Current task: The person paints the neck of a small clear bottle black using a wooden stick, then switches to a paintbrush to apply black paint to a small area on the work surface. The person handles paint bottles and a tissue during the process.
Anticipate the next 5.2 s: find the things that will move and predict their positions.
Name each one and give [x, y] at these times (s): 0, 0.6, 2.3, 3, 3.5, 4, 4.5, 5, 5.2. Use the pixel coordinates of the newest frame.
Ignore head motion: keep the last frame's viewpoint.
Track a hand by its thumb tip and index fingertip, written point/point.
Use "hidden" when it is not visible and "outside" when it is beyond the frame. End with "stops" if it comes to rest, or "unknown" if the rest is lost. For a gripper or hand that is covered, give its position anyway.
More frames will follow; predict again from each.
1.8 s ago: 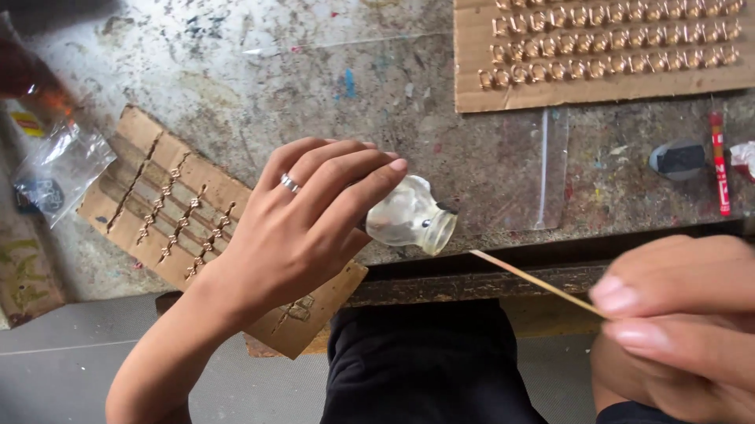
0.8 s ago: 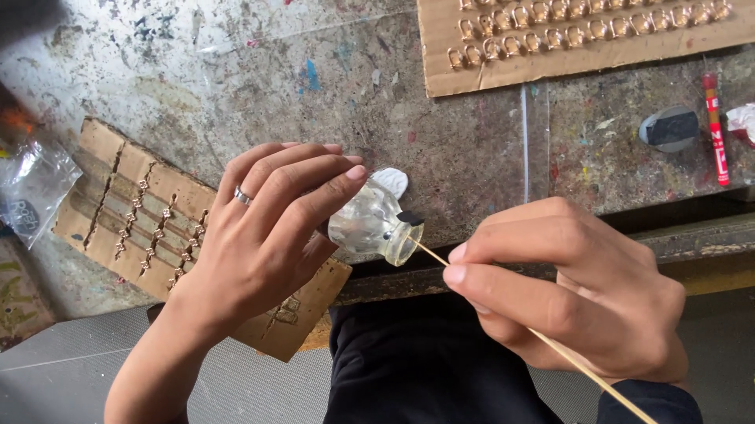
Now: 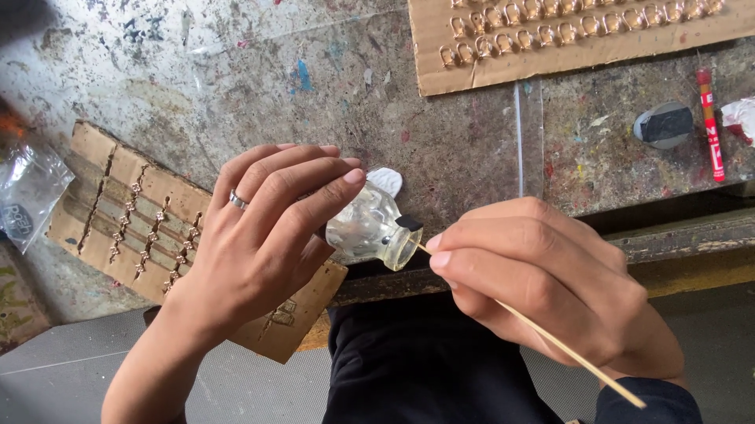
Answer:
small clear glass bottle: [363, 224] [358, 218] [356, 233] [375, 242] [365, 235] [358, 227] [356, 226] [365, 234] [367, 237]
thin wooden stick: [525, 320] [527, 286] [608, 308] [528, 364] [526, 310] [591, 271] [589, 264] [454, 278] [537, 347]
left hand: [304, 205]/[354, 176] [306, 212]/[344, 169] [362, 223]/[345, 176] [319, 210]/[371, 198] [332, 212]/[360, 186] [292, 201]/[348, 177] [292, 198]/[349, 177] [320, 226]/[366, 189] [321, 232]/[366, 192]
right hand: [444, 275]/[437, 257] [532, 305]/[546, 289] [664, 354]/[668, 331] [452, 301]/[454, 294] [538, 335]/[562, 323] [621, 307]/[646, 289] [622, 298]/[644, 285] [453, 301]/[472, 280] [450, 309]/[458, 278]

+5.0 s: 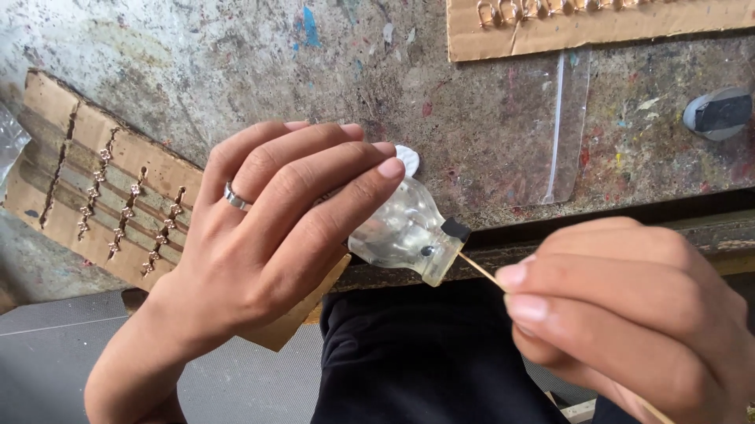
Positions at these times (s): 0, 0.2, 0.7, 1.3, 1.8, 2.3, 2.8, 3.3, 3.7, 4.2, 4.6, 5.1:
small clear glass bottle: [392, 224] [395, 227] [370, 213] [373, 217] [382, 230] [362, 219] [316, 238] [89, 180] [132, 191] [181, 246] [190, 236] [180, 234]
thin wooden stick: [495, 280] [609, 375] [627, 314] [638, 293] [461, 279] [630, 303] [656, 271] outside outside outside hidden hidden
left hand: [337, 212]/[394, 167] [338, 220]/[394, 171] [310, 184]/[367, 154] [318, 195]/[368, 158] [327, 235]/[384, 169] [309, 197]/[360, 160] [337, 230]/[286, 152] [181, 292]/[115, 68] [232, 277]/[157, 92] [257, 321]/[200, 125] [224, 311]/[199, 154] [143, 303]/[177, 167]
right hand: [491, 307]/[522, 286] [490, 317]/[505, 283] [649, 343]/[693, 349] [656, 326]/[722, 334] [495, 314]/[512, 297] [651, 331]/[696, 342] outside/[730, 296] outside outside outside outside outside

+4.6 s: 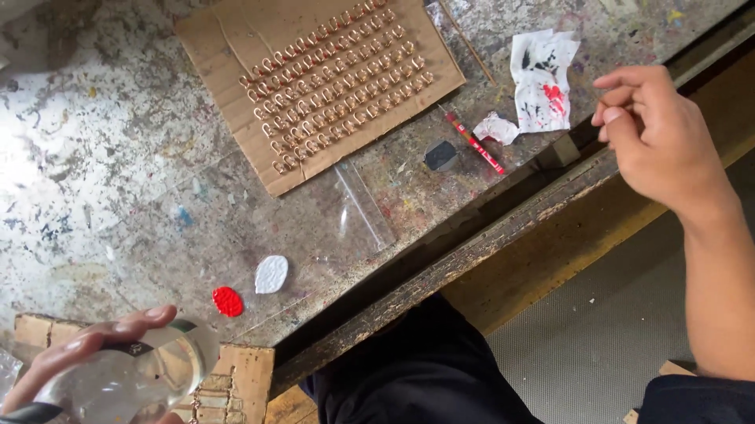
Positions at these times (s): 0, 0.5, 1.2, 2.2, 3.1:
small clear glass bottle: [118, 383] [124, 389] hidden [383, 345] [387, 342]
thin wooden stick: hidden hidden hidden [470, 298] [413, 347]
grey stopper with black tape: [440, 155] [440, 155] [440, 155] [440, 279] [397, 336]
left hand: outside/[108, 329] outside/[112, 343] outside/[329, 419] [398, 360]/[363, 313] [399, 357]/[374, 315]
right hand: [615, 113]/[605, 86] [587, 88]/[551, 69] [610, 141]/[590, 148] [446, 306]/[438, 273] [422, 356]/[394, 349]

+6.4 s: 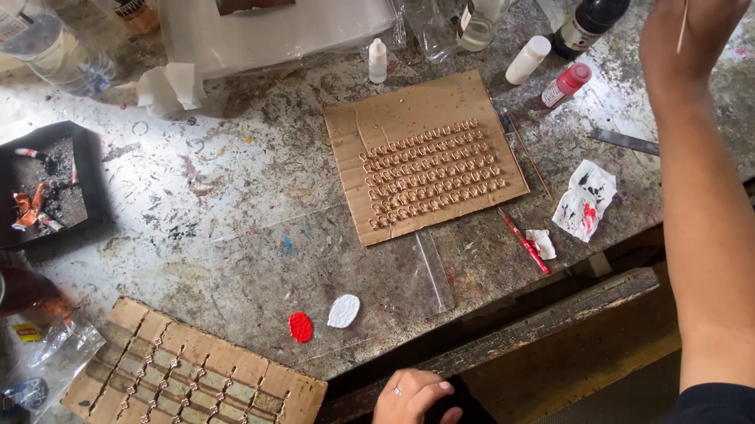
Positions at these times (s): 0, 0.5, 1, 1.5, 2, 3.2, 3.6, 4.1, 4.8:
thin wooden stick: hidden [630, 8] [534, 156] [386, 383] [462, 411] outside [530, 291] [526, 272] [523, 357]
black paint bottle: [587, 24] [587, 24] [517, 209] outside [395, 419] outside outside [369, 381] [361, 341]
black bottle stopper: hidden hidden hidden outside [428, 406] outside [488, 273] [500, 250] [498, 249]
left hand: [462, 406]/[447, 388] [459, 406]/[448, 389] outside outside/[384, 397] outside/[374, 385] outside outside/[394, 421] [368, 381]/[340, 353] [340, 334]/[340, 320]

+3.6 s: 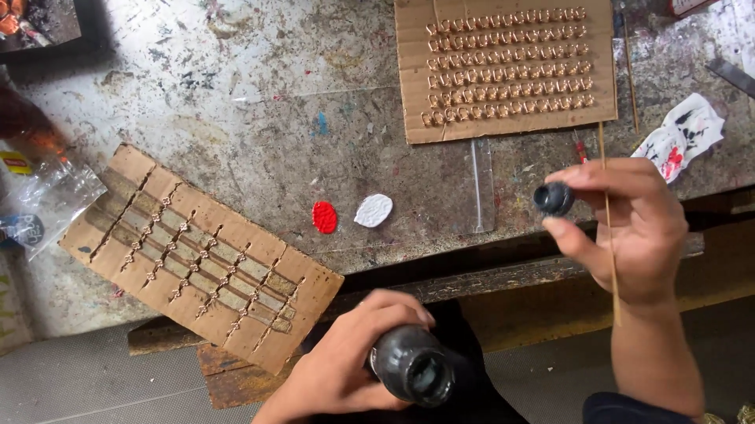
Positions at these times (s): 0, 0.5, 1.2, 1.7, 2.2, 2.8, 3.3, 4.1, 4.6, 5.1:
thin wooden stick: [609, 224] [595, 206] [572, 292] [522, 312] [478, 264] [519, 306] [509, 303] [532, 311] [539, 242] [518, 310]
black paint bottle: [409, 363] [399, 283] [393, 242] [379, 250] [378, 258] [377, 260] [380, 261] [372, 266] [342, 258] [363, 243]
black bottle stopper: [553, 198] [565, 178] stops
left hand: [418, 391]/[425, 325] [399, 283]/[377, 248] [373, 230]/[381, 214] [376, 231]/[374, 217] [381, 238]/[375, 224] [375, 240]/[374, 228] [378, 241]/[376, 228] [366, 256]/[356, 229] [332, 237]/[331, 209] [347, 225]/[354, 200]
right hand: [551, 220]/[575, 188] [560, 188]/[593, 175] [616, 312]/[642, 312] [544, 345]/[550, 319] [494, 273]/[482, 275] [476, 276]/[465, 270] [469, 276]/[458, 269] [554, 320]/[574, 316] [552, 242]/[565, 248] [534, 330]/[547, 313]

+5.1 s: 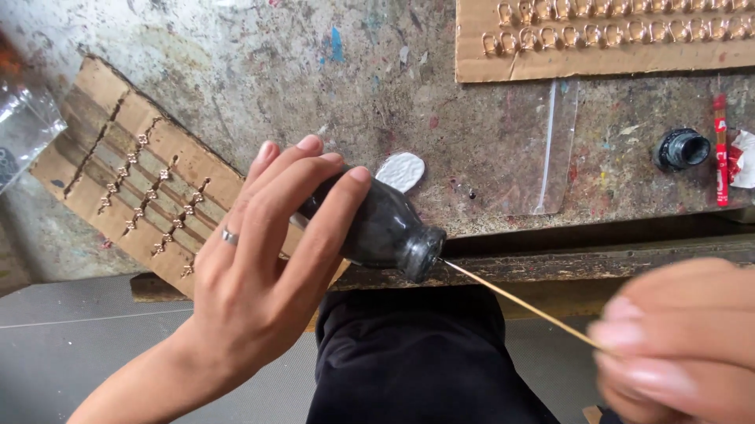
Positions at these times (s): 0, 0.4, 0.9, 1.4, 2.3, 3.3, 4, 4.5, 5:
thin wooden stick: [578, 336] [561, 392] [556, 331] [603, 271] [534, 354] [572, 362] [591, 267] [586, 266] [592, 271]
black paint bottle: [372, 224] [381, 238] [366, 223] [354, 215] [366, 226] [350, 225] stops
left hand: [343, 208]/[356, 172] [339, 224]/[368, 192] [338, 203]/[348, 176] [315, 190]/[337, 167] [340, 210]/[349, 178] [337, 214]/[329, 177] [321, 199]/[333, 175] stops
right hand: [596, 366]/[624, 355] [483, 303]/[468, 300] [570, 360]/[602, 353] [616, 296]/[635, 281] outside/[557, 385] [608, 407]/[628, 372] [596, 299]/[615, 275] [588, 292]/[608, 273] [592, 304]/[615, 283]

